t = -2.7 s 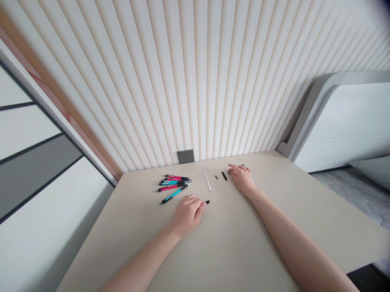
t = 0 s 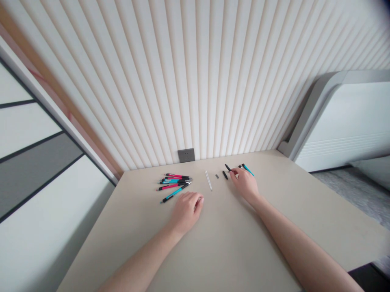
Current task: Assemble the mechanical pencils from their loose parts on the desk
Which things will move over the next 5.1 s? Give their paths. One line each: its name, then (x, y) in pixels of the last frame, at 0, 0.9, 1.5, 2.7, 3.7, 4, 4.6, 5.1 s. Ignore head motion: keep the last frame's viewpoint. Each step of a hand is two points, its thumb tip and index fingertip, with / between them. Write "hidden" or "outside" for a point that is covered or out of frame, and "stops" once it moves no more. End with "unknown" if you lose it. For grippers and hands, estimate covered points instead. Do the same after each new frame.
black pen grip section: (229, 168) (233, 161) (234, 162) (229, 174) (225, 174) stops
turquoise pen barrel: (173, 195) (173, 195) (173, 195) (173, 195) (173, 195) (173, 195) (179, 192) (188, 193)
black pen grip with silver tip: (185, 187) (185, 187) (185, 187) (185, 187) (185, 187) (185, 187) (185, 187) (200, 192)
left hand: (202, 199)/(203, 202) (202, 200)/(204, 203) (201, 200)/(204, 203) (202, 201)/(205, 204) (200, 200)/(203, 201) (189, 192)/(191, 190) (179, 192)/(179, 192) (190, 196)/(191, 195)
right hand: (232, 172)/(231, 173) (237, 164)/(238, 161) (239, 164)/(239, 161) (230, 174)/(227, 174) (231, 178)/(227, 178) (228, 178)/(226, 176) (225, 177)/(224, 174) (216, 183)/(213, 180)

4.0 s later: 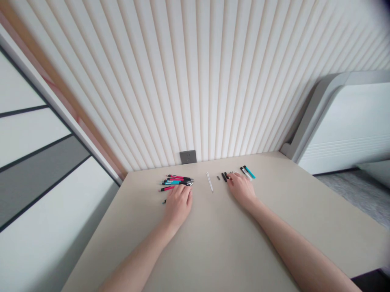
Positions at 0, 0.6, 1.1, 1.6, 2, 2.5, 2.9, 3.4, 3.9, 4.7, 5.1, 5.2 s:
turquoise pen barrel: (169, 199) (180, 193) (189, 194) (195, 201) (197, 202) (196, 199) (197, 201) (196, 199) (196, 196) (194, 193) stops
black pen grip with silver tip: (186, 188) (186, 188) (201, 193) (204, 201) (204, 201) (207, 200) (207, 200) (207, 199) (210, 196) (209, 192) stops
left hand: (190, 193)/(193, 192) (181, 193)/(180, 193) (192, 197)/(193, 196) (198, 206)/(198, 204) (198, 205)/(198, 203) (197, 204)/(195, 203) (199, 206)/(192, 211) (197, 202)/(192, 207) (194, 200)/(196, 197) (192, 196)/(194, 194) stops
right hand: (230, 180)/(227, 178) (227, 179)/(225, 176) (217, 184)/(214, 182) (205, 203)/(204, 204) (204, 204)/(204, 204) (209, 199)/(209, 204) (208, 201)/(208, 204) (207, 201)/(206, 200) (212, 192)/(214, 201) (210, 195)/(209, 191) (210, 195)/(209, 190) (211, 194)/(209, 193)

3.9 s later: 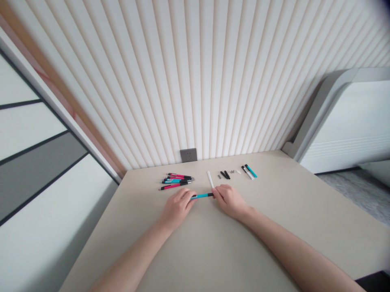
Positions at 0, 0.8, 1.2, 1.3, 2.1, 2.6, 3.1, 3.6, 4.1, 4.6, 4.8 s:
turquoise pen barrel: (199, 196) (196, 193) (195, 193) (196, 193) (195, 192) (193, 190) (188, 186) (188, 186) (197, 193) stops
black pen grip with silver tip: (211, 195) (211, 191) (210, 190) (209, 192) (210, 191) (213, 188) (219, 184) (216, 187) (214, 189) (209, 200) (208, 200)
thin white refill tube: hidden hidden hidden hidden hidden (203, 189) (204, 185) (201, 188) (198, 189) (196, 185) (198, 185)
left hand: (195, 200)/(196, 196) (193, 195)/(195, 193) (192, 195)/(194, 193) (192, 195)/(194, 193) (193, 195)/(194, 193) (191, 193)/(192, 191) (186, 190)/(188, 187) (186, 190)/(188, 187) (194, 196)/(195, 193) stops
right hand: (213, 191)/(215, 200) (211, 194)/(210, 190) (212, 194)/(210, 189) (212, 193)/(210, 192) (211, 195)/(208, 190) (213, 191)/(209, 188) (218, 186)/(215, 184) (215, 190)/(212, 189) (214, 191)/(211, 190) (207, 201)/(207, 199) (214, 188)/(213, 188)

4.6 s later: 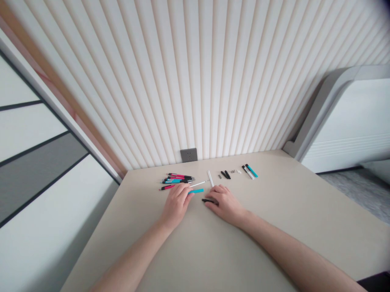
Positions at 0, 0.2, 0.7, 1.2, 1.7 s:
thin white refill tube: (197, 185) (198, 185) (203, 191) (206, 178) (215, 179)
right hand: (208, 201)/(207, 200) (214, 188)/(213, 188) (211, 194)/(210, 196) (219, 184)/(219, 188) (223, 185)/(224, 192)

